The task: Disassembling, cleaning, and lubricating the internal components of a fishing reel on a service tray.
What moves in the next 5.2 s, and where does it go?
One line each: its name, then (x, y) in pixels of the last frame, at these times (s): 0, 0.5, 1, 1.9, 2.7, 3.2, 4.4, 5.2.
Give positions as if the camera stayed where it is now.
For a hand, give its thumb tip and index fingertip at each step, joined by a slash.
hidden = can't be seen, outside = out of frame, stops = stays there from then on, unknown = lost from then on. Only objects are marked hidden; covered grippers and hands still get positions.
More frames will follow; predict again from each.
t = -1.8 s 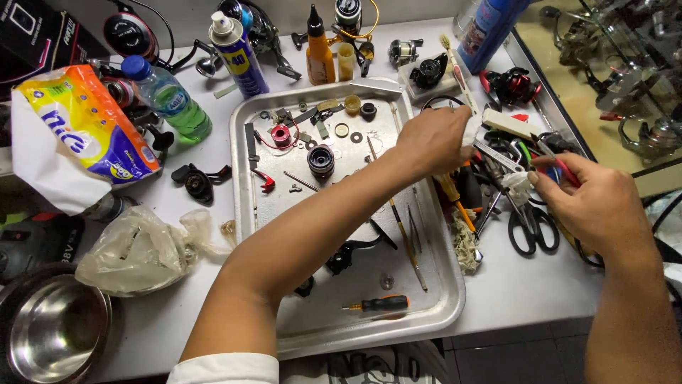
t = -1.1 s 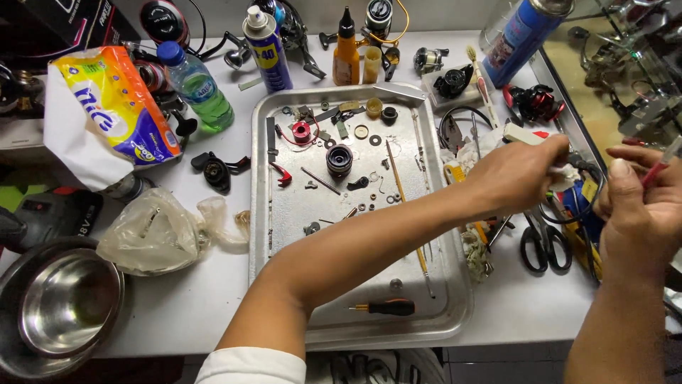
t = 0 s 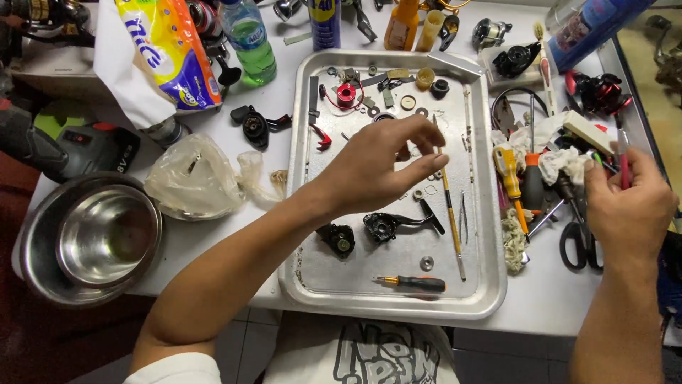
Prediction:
pink-handled paintbrush: (624, 169) (481, 161) (448, 162) (440, 170) (470, 209) (450, 214) (449, 208) (459, 207)
black reel body housing with gear: (337, 240) (337, 240) (337, 240) (338, 239) (386, 225) (389, 235) (387, 237) (384, 221)
left hand: (447, 162)/(441, 149) (362, 179)/(364, 172) (344, 171)/(342, 161) (320, 236)/(327, 221) (364, 220)/(374, 200) (366, 230)/(378, 208) (366, 232)/(379, 208) (364, 218)/(372, 194)
right hand: (591, 163)/(607, 153) (484, 167)/(476, 165) (450, 166)/(442, 164) (438, 200)/(431, 172) (471, 213)/(453, 205) (442, 218)/(428, 213) (446, 212)/(432, 211) (458, 210)/(443, 208)

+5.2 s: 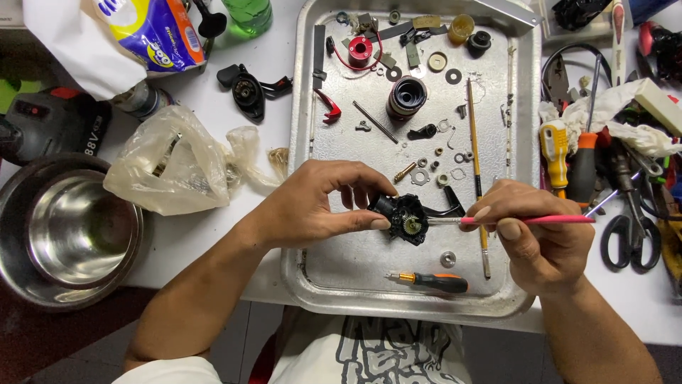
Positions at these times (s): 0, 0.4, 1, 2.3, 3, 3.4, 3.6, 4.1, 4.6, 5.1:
right hand: (506, 225)/(484, 216) (501, 222)/(482, 214) (499, 225)/(479, 218) (504, 221)/(486, 215) (501, 229)/(478, 221) (495, 231)/(474, 227) (500, 230)/(478, 226) (498, 232)/(475, 223) stops

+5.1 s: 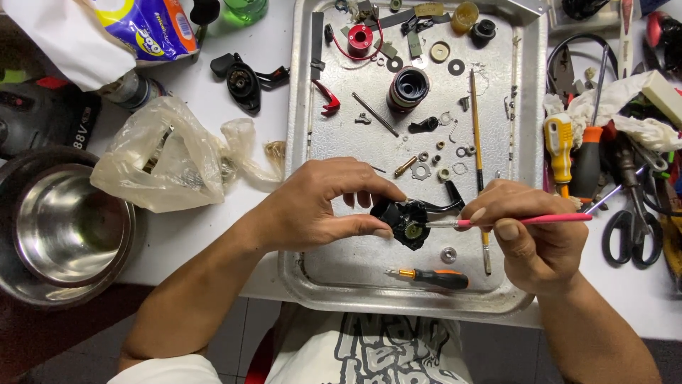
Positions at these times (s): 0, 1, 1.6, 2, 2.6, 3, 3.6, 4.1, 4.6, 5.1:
pink-handled paintbrush: (505, 221) (490, 228) (491, 229) (489, 235) (500, 233) (496, 232) (496, 221) (492, 229) (492, 234) (503, 232)
right hand: (507, 226)/(482, 217) (488, 230)/(467, 226) (492, 234)/(467, 225) (489, 240)/(464, 231) (496, 236)/(474, 232) (492, 233)/(472, 230) (496, 224)/(472, 220) (487, 233)/(466, 225) (483, 236)/(466, 230) (493, 233)/(475, 227)

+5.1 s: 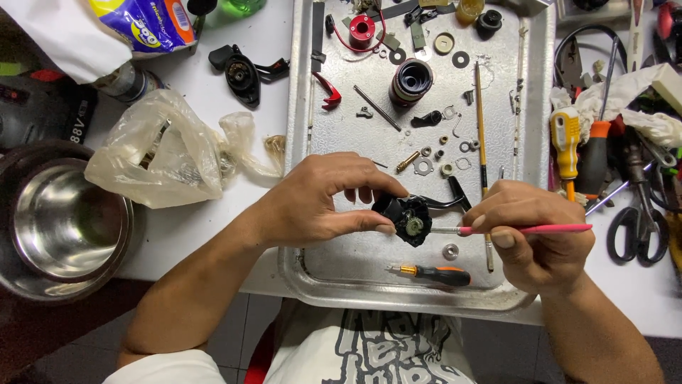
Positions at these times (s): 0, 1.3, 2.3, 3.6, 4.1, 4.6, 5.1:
pink-handled paintbrush: (507, 229) (490, 229) (495, 240) (508, 234) (519, 241) (519, 238) (505, 239)
right hand: (497, 230)/(478, 224) (479, 230)/(466, 222) (482, 243)/(467, 233) (495, 237)/(482, 226) (507, 243)/(495, 225) (506, 241)/(493, 226) (495, 247)/(477, 229)

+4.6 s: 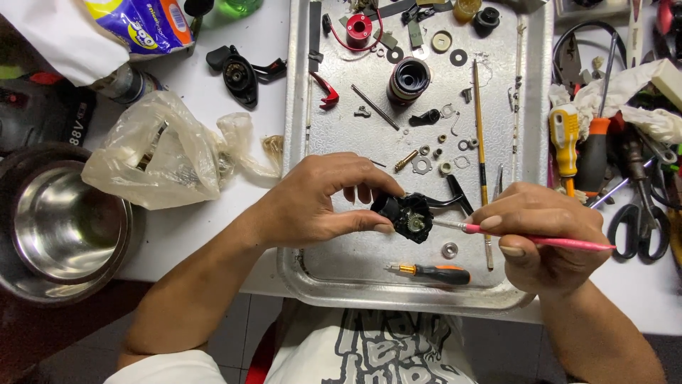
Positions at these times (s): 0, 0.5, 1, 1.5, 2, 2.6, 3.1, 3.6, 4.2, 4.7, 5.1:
pink-handled paintbrush: (517, 236) (502, 237) (481, 249) (476, 234) (472, 226) (457, 213) (460, 206) (491, 199) (503, 218) (521, 217) (515, 237)
black reel body housing with gear: (407, 215) (405, 225) (403, 233) (402, 245) (398, 249) (400, 252) (399, 250) (406, 241) (407, 242) (405, 238) (406, 227)
left hand: (388, 229)/(401, 196) (392, 232)/(409, 199) (391, 238)/(413, 209) (392, 249)/(416, 221) (391, 251)/(415, 226) (390, 255)/(417, 230) (390, 252)/(415, 227) (390, 232)/(410, 205) (388, 219)/(410, 202) (385, 213)/(408, 199) (384, 200)/(407, 191)
right hand: (503, 240)/(491, 224) (492, 245)/(474, 227) (473, 257)/(454, 240) (472, 240)/(449, 234) (469, 229)/(443, 231) (462, 212)/(438, 222) (472, 198)/(450, 212) (504, 198)/(481, 199) (510, 225)/(485, 215) (530, 224)/(511, 212) (517, 244)/(496, 227)

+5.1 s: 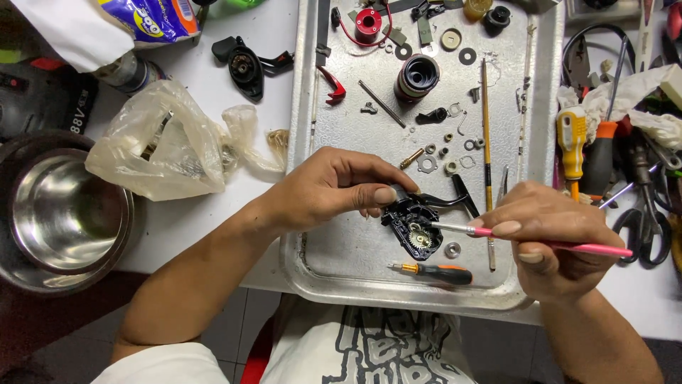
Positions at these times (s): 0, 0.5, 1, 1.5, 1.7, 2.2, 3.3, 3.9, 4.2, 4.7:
pink-handled paintbrush: (524, 238) (499, 261) (511, 249) (500, 257) (533, 227) (519, 206) (502, 214) (508, 224) (496, 226) (502, 231)
black reel body housing with gear: (413, 225) (413, 218) (415, 216) (413, 214) (416, 209) (416, 216) (407, 217) stops
left hand: (393, 197)/(415, 189) (392, 190)/(414, 184) (398, 205)/(407, 185) (399, 209)/(406, 187) (399, 215)/(409, 185) (399, 232)/(415, 200) (401, 235)/(421, 203) stops
right hand: (526, 246)/(504, 228) (488, 268)/(479, 244) (503, 255)/(494, 235) (486, 259)/(481, 239) (527, 228)/(517, 217) (523, 208)/(514, 201) (497, 219)/(481, 209) (503, 225)/(490, 216) (486, 229)/(476, 221) (485, 231)/(480, 222)

